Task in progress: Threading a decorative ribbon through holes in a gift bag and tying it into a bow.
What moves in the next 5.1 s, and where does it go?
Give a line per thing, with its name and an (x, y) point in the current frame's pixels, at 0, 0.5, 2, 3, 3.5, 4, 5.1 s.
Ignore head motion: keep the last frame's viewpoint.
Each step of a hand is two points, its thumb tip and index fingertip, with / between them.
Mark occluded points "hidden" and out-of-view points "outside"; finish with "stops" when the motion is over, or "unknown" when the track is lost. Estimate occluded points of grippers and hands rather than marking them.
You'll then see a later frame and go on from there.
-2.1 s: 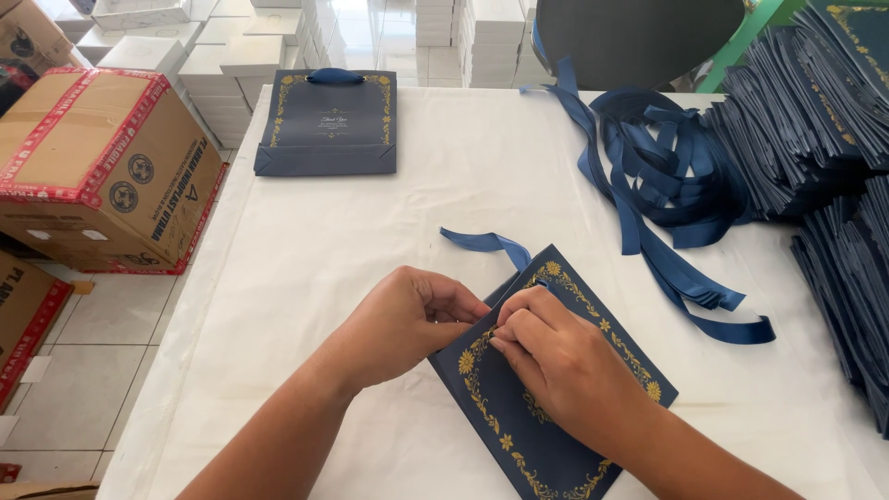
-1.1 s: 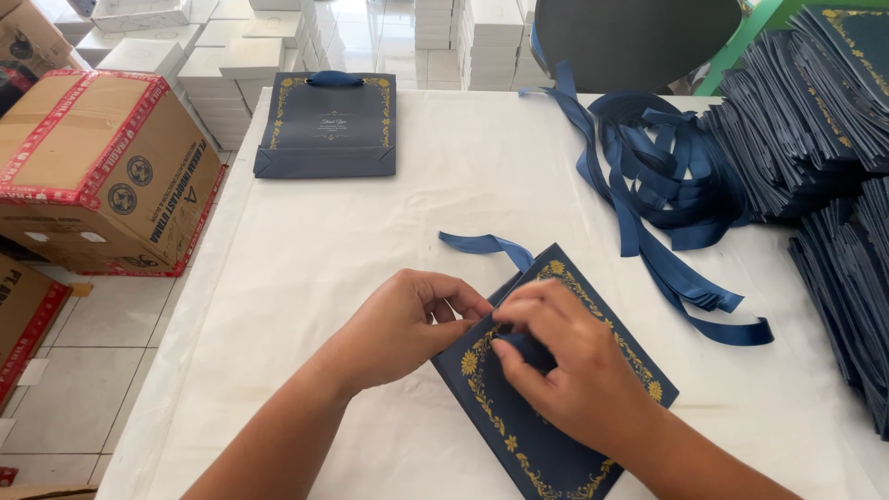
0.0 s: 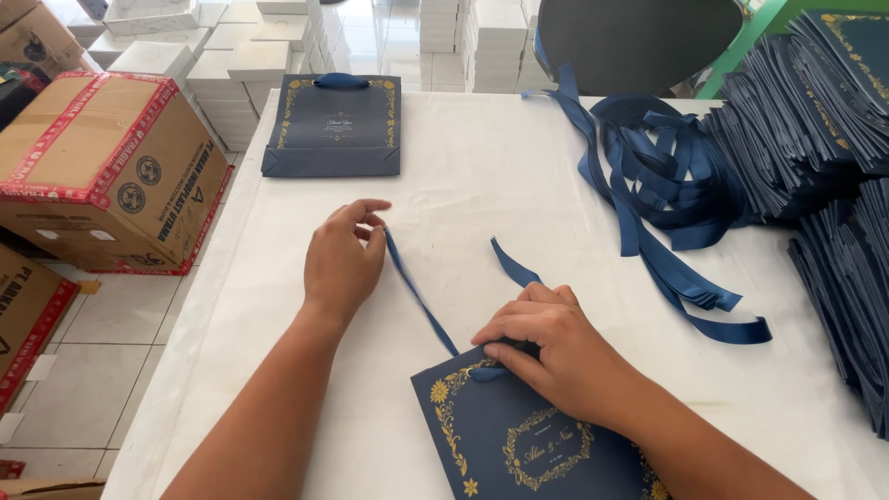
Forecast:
navy gift bag with gold floral border: (547, 447) (544, 444) (525, 423) (526, 422) (526, 422) (524, 417) (512, 444)
blue satin ribbon: (451, 347) (487, 364) (486, 334) (490, 333) (490, 332) (489, 337) (490, 308)
left hand: (373, 231)/(389, 211) (420, 309)/(382, 331) (460, 351)/(458, 340) (465, 334)/(454, 344) (460, 330)/(449, 339) (438, 287)/(423, 300) (461, 289)/(451, 285)
right hand: (486, 349)/(473, 349) (529, 290)/(539, 287) (513, 338)/(513, 319) (532, 317)/(503, 300) (519, 317)/(521, 324) (506, 275)/(515, 283) (510, 269)/(500, 250)

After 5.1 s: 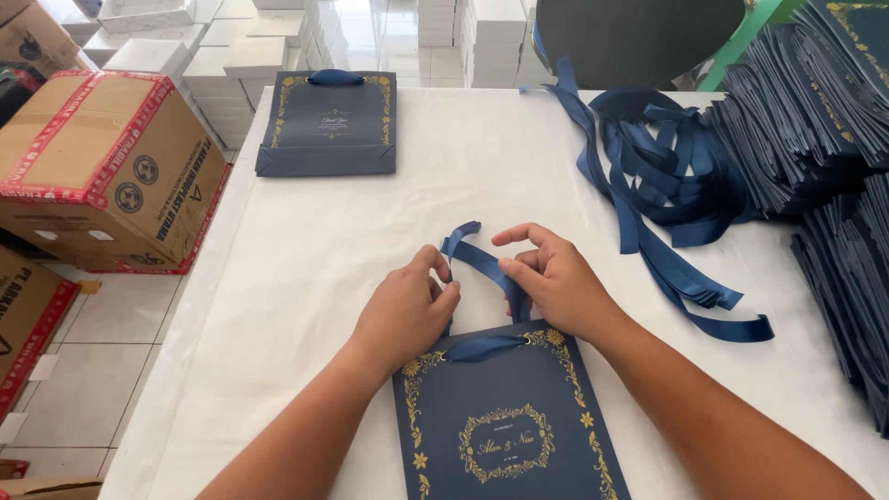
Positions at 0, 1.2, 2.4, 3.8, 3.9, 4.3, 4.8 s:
navy gift bag with gold floral border: (506, 443) (514, 426) stops
blue satin ribbon: (483, 306) (498, 292) (486, 296) (492, 299) (491, 299) (492, 292) (487, 299)
left hand: (454, 287)/(444, 283) (449, 230)/(458, 245) (472, 225)/(492, 227) (488, 262)/(493, 238) (492, 260)/(495, 239) (491, 246)/(489, 249) (467, 227)/(481, 232)
right hand: (504, 266)/(494, 247) (511, 242)/(508, 243) (486, 244)/(485, 265) (494, 252)/(492, 261) (492, 254)/(490, 263) (485, 261)/(487, 248) (500, 248)/(488, 248)

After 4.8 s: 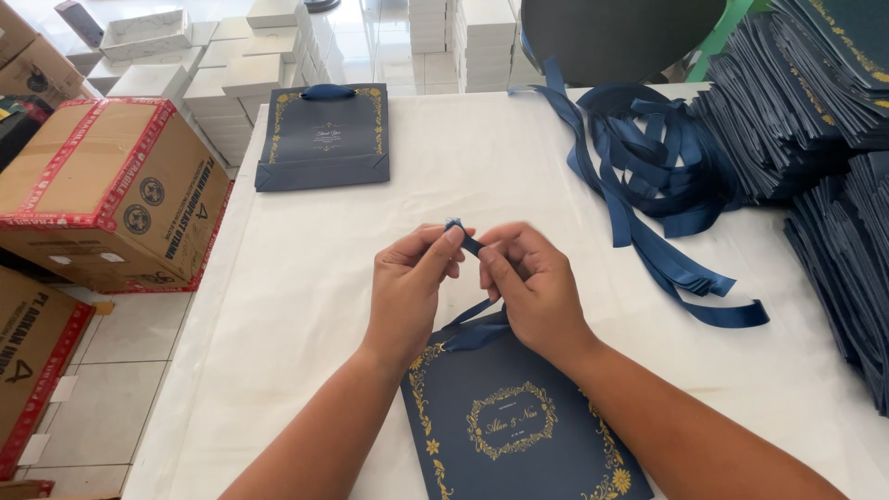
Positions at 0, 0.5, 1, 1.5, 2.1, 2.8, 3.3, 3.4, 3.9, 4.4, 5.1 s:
navy gift bag with gold floral border: (513, 421) (513, 421) (508, 402) (506, 396) (497, 393) stops
blue satin ribbon: (478, 299) (474, 294) (469, 284) (473, 278) (468, 287) stops
left hand: (455, 230)/(470, 234) (440, 221)/(454, 228) (452, 234)/(452, 222) (466, 270)/(454, 213) (459, 289)/(451, 221) (472, 285)/(465, 200) (457, 287)/(458, 206) (460, 289)/(466, 208) (462, 289)/(466, 201) (464, 283)/(441, 201) (475, 267)/(449, 221)
right hand: (488, 249)/(477, 249) (483, 259)/(469, 292) (468, 268)/(470, 262) (475, 268)/(473, 273) (472, 279)/(474, 286) (482, 291)/(483, 301) (477, 294)/(468, 301) (475, 291)/(472, 304) (470, 284)/(484, 281) (478, 278)/(481, 277) (482, 269)/(489, 274)

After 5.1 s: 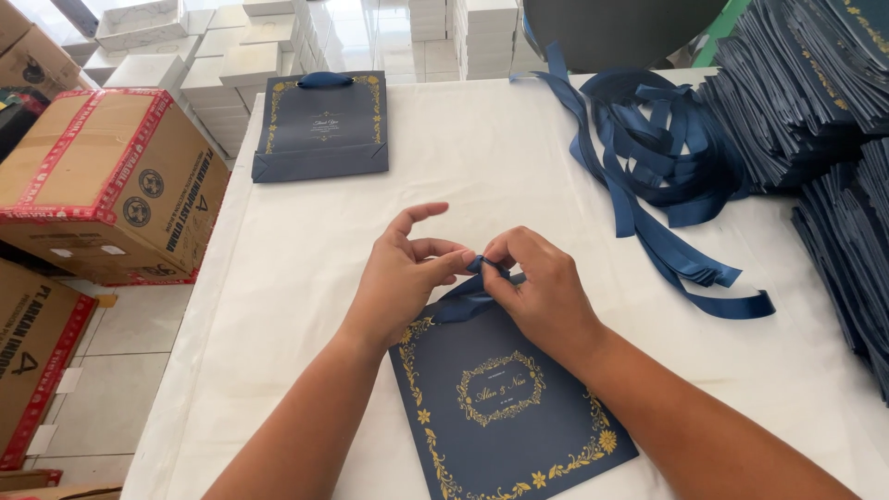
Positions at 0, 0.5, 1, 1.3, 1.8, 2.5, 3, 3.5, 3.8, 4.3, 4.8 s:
blue satin ribbon: (469, 285) (476, 282) (478, 286) (477, 285) (472, 291) (477, 292) (481, 295) (478, 288) (476, 293) (503, 277) (501, 278)
left hand: (474, 258)/(448, 211) (484, 262)/(470, 233) (483, 259)/(485, 252) (482, 261)/(484, 254) (476, 265)/(478, 262) (468, 245)/(472, 250) (460, 245)/(470, 252) (455, 243)/(469, 254) (458, 242)/(474, 251) (488, 270)/(489, 278) (495, 279)/(497, 287)
right hand: (482, 260)/(489, 265) (490, 253)/(483, 246) (490, 253)/(489, 254) (490, 253)/(489, 258) (480, 260)/(483, 265) (486, 255)/(484, 274) (480, 255)/(473, 276) (488, 259)/(488, 283) (481, 259)/(483, 285) (499, 238)/(497, 255) (501, 236)/(492, 247)

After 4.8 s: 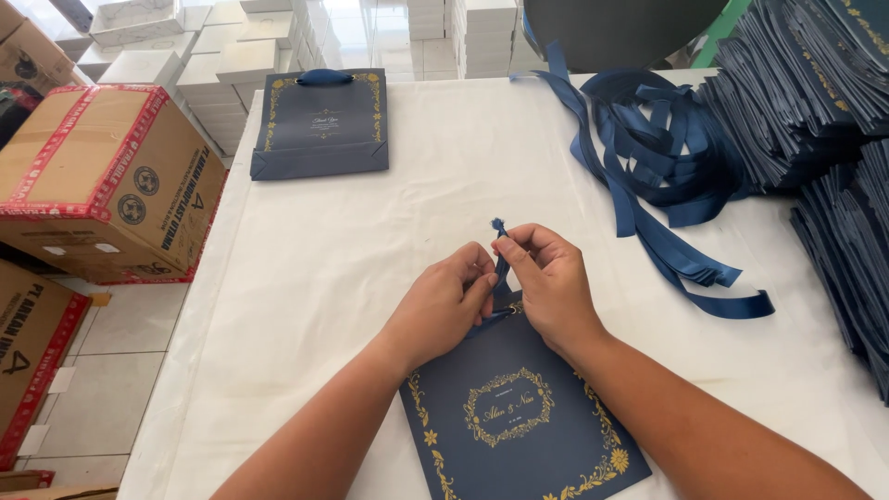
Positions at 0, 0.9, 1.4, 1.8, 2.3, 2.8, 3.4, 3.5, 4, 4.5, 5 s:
navy gift bag with gold floral border: (508, 407) (508, 407) (508, 407) (508, 407) (508, 407) (503, 414) outside outside outside outside outside
blue satin ribbon: (501, 278) (488, 286) (490, 284) (495, 285) (478, 283) (484, 272) (568, 437) (565, 441) (550, 404) (527, 468) (518, 492)
left hand: (495, 279)/(498, 287) (472, 263)/(481, 275) (453, 259)/(466, 273) (471, 258)/(471, 261) (475, 253)/(465, 241) (435, 343)/(428, 317) (504, 487)/outside (502, 485)/outside (463, 487)/outside outside outside
right hand: (502, 236)/(493, 247) (476, 271)/(482, 254) (494, 258)/(488, 264) (494, 247)/(490, 263) (497, 242)/(488, 265) (525, 290)/(535, 282) outside/(578, 395) outside/(550, 399) outside/(582, 435) (596, 476)/(564, 489) outside

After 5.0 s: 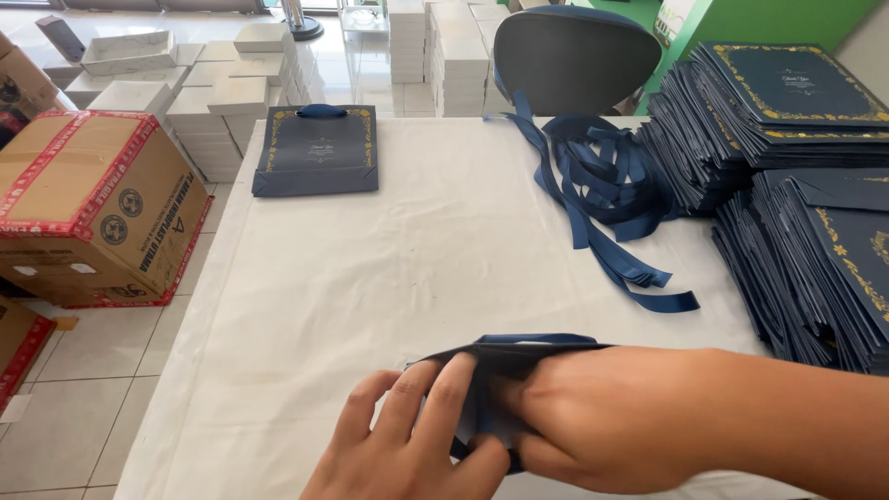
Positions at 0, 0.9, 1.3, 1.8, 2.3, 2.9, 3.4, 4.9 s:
navy gift bag with gold floral border: (497, 403) (503, 322) (480, 315) (474, 321) (453, 261) (309, 122) (291, 147) (208, 188)
blue satin ribbon: (486, 417) (500, 251) (461, 251) (456, 257) (411, 209) hidden hidden hidden
left hand: (465, 418)/(470, 455) (423, 257)/(399, 232) (449, 295)/(428, 242) (457, 324)/(434, 270) (438, 288)/(405, 229) (421, 279)/(401, 257) (418, 287)/(398, 261) (346, 329)/(326, 287)
right hand: (506, 447)/(504, 435) (576, 246)/(574, 226) (511, 264)/(523, 219) (517, 294)/(571, 318) (490, 298)/(509, 258) (319, 143)/(284, 115) (298, 191)/(297, 161) (475, 264)/(485, 257)

